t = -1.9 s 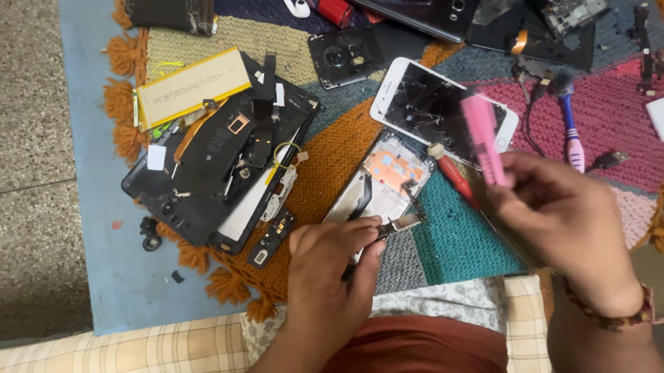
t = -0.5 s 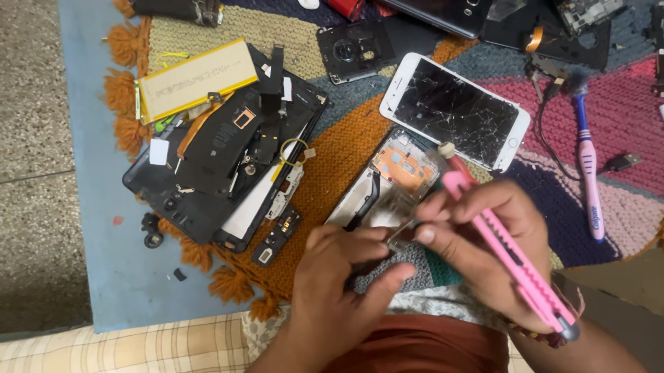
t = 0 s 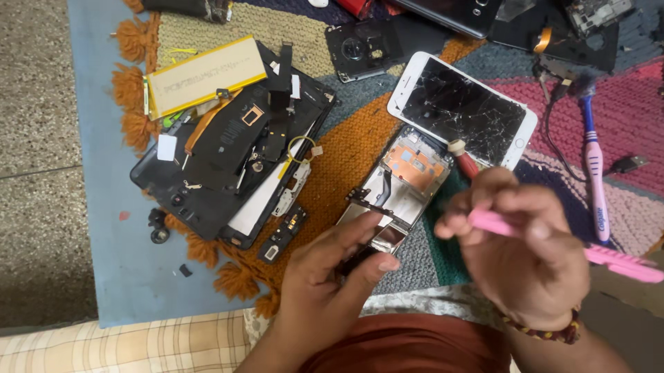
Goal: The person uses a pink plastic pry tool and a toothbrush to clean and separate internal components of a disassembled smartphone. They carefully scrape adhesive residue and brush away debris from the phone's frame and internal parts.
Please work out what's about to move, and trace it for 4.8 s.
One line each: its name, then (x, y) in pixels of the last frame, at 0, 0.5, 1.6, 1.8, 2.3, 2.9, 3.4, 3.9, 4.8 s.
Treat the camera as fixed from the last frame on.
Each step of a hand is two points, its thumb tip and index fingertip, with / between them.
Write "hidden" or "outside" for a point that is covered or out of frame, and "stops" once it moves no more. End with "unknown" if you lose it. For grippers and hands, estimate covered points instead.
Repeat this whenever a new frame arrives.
pink utility knife: (569, 247) (523, 267) (573, 252) (532, 281) (474, 294) (510, 267) (604, 252) (458, 265) (472, 292)
phone circuit board with metal shields: (383, 237) (383, 238) (389, 238) (397, 238) (405, 232) (403, 229) (407, 220) (415, 223) (422, 229)
left hand: (389, 263)/(381, 219) (383, 263)/(384, 228) (396, 266)/(379, 204) (398, 267)/(384, 208) (394, 268)/(395, 218) (395, 257)/(383, 222) (395, 247)/(391, 227) (396, 249)/(395, 231) (401, 263)/(398, 248)
right hand: (543, 221)/(498, 211) (448, 263)/(472, 252) (480, 225)/(473, 211) (442, 233)/(436, 199) (398, 255)/(404, 234) (421, 228)/(413, 214) (562, 216)/(501, 192) (415, 245)/(452, 189) (416, 252)/(431, 212)

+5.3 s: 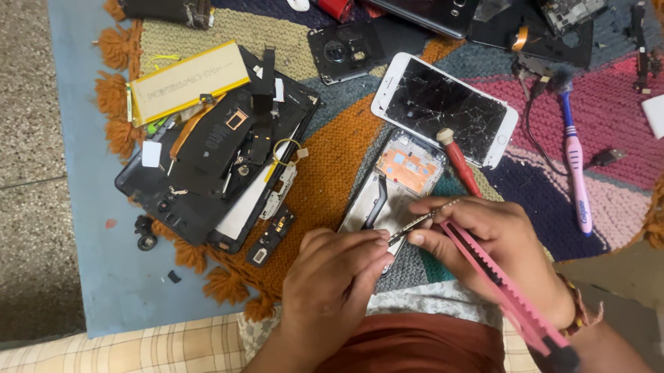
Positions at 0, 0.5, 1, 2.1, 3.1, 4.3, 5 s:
pink utility knife: (501, 285) (531, 243) (547, 225) (538, 225) (526, 231) (538, 258) (520, 281)
phone circuit board with metal shields: (408, 227) (405, 227) (403, 228) (410, 242) (409, 237) (416, 246) (411, 235)
left hand: (387, 257)/(383, 245) (385, 251)/(380, 231) (388, 253)/(381, 231) (392, 269)/(386, 246) (405, 273)/(392, 254) (398, 276)/(393, 264) (397, 268)/(391, 252)
right hand: (417, 243)/(436, 236) (427, 230)/(411, 209) (435, 215)/(419, 215) (427, 250)/(418, 239) (425, 247)/(406, 226) (417, 262)/(422, 258) (420, 255)/(425, 230)

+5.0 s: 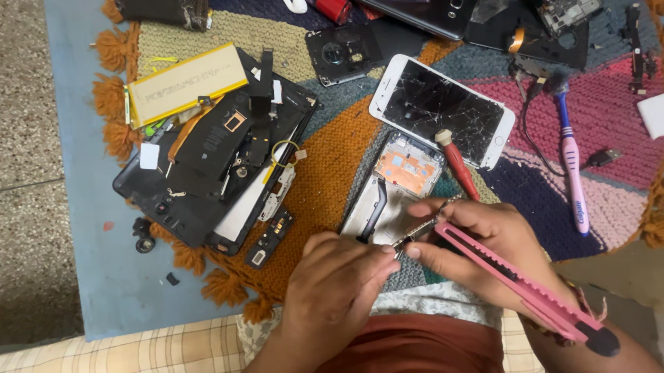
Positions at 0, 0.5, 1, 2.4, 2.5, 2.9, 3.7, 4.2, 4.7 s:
pink utility knife: (517, 282) (542, 254) (550, 246) (552, 228) (567, 229) (591, 238) (491, 289) (479, 288) (474, 284)
phone circuit board with metal shields: (408, 236) (406, 244) (416, 251) (406, 236) (402, 230) (396, 217) stops
left hand: (394, 269)/(388, 253) (394, 268)/(385, 252) (391, 274)/(388, 262) (398, 270)/(383, 245) (396, 267)/(381, 242) (394, 254)/(383, 225) (390, 250)/(381, 225) stops
right hand: (417, 256)/(422, 232) (424, 246)/(416, 236) (427, 263)/(422, 243) (448, 222)/(424, 207) (488, 202)/(448, 199) (521, 215)/(529, 220) (435, 268)/(445, 260) (427, 264)/(433, 257) (426, 261)/(431, 251)

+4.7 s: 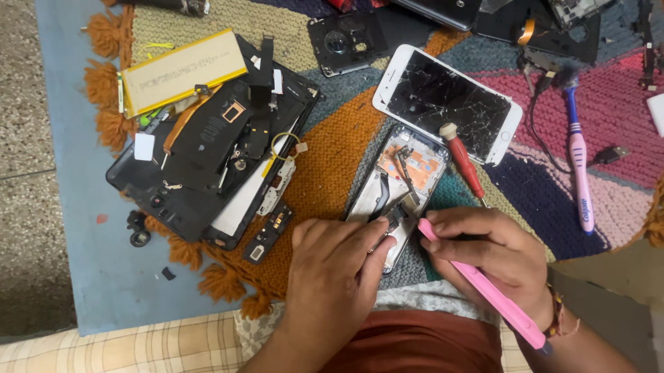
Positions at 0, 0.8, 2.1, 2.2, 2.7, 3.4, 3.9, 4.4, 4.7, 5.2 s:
pink utility knife: (479, 282) (541, 152) stops
pink and blue toothbrush: (578, 149) (578, 149) (486, 251) (486, 242) (497, 235) (478, 251) (471, 245) (497, 249) (468, 247) (456, 243)
right hand: (429, 257)/(434, 248) (553, 160)/(570, 140) (500, 274)/(482, 254) (501, 269)/(483, 249) (508, 266)/(497, 243) (491, 275)/(485, 259) (491, 285)/(475, 257) (511, 281)/(495, 253) (481, 277)/(471, 257) (473, 279)/(456, 253)

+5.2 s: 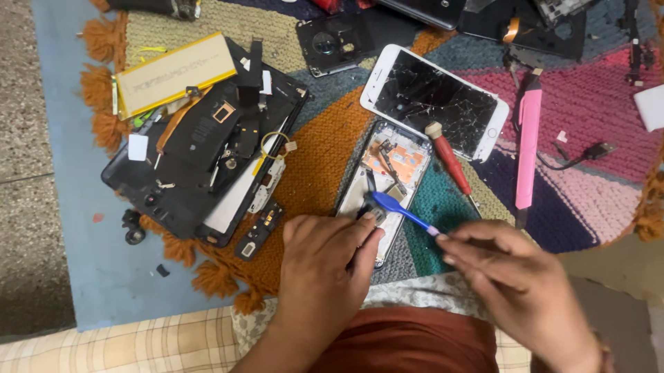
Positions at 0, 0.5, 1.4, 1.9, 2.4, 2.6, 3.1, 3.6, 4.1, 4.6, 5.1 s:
pink and blue toothbrush: (443, 237) (437, 238) (456, 251) (456, 259) (454, 255) (435, 241) (448, 238) (439, 237) (433, 239) (443, 242) (439, 237)
left hand: (379, 239)/(371, 219) (379, 238)/(370, 218) (378, 238)/(369, 218) (379, 239)/(370, 216) (379, 238)/(370, 217) (378, 237)/(370, 216) (380, 238)/(371, 220) (376, 239)/(365, 224) (407, 281)/(362, 225) (391, 267)/(360, 222) (389, 262)/(358, 222)
right hand: (462, 275)/(446, 249) (452, 271)/(441, 249) (471, 279)/(458, 251) (468, 292)/(451, 265) (460, 281)/(449, 258) (446, 268)/(435, 245) (459, 265)/(449, 241) (452, 265)/(439, 242) (449, 274)/(436, 250) (456, 271)/(437, 244) (455, 269)/(439, 244)

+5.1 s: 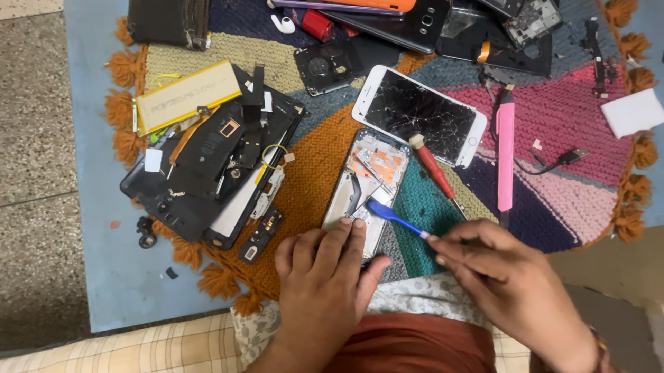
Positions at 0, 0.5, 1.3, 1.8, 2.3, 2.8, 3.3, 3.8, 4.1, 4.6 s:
pink and blue toothbrush: (434, 239) (418, 235) (413, 228) (412, 226) (430, 236) (427, 237) (428, 233) (432, 236) (466, 225) (478, 186)
right hand: (450, 269)/(434, 245) (434, 266)/(417, 242) (431, 258)/(414, 237) (427, 254)/(411, 233) (447, 269)/(428, 244) (442, 267)/(424, 242) (440, 262)/(425, 239) (444, 265)/(429, 240) (471, 251)/(465, 228) (491, 216)/(492, 193)

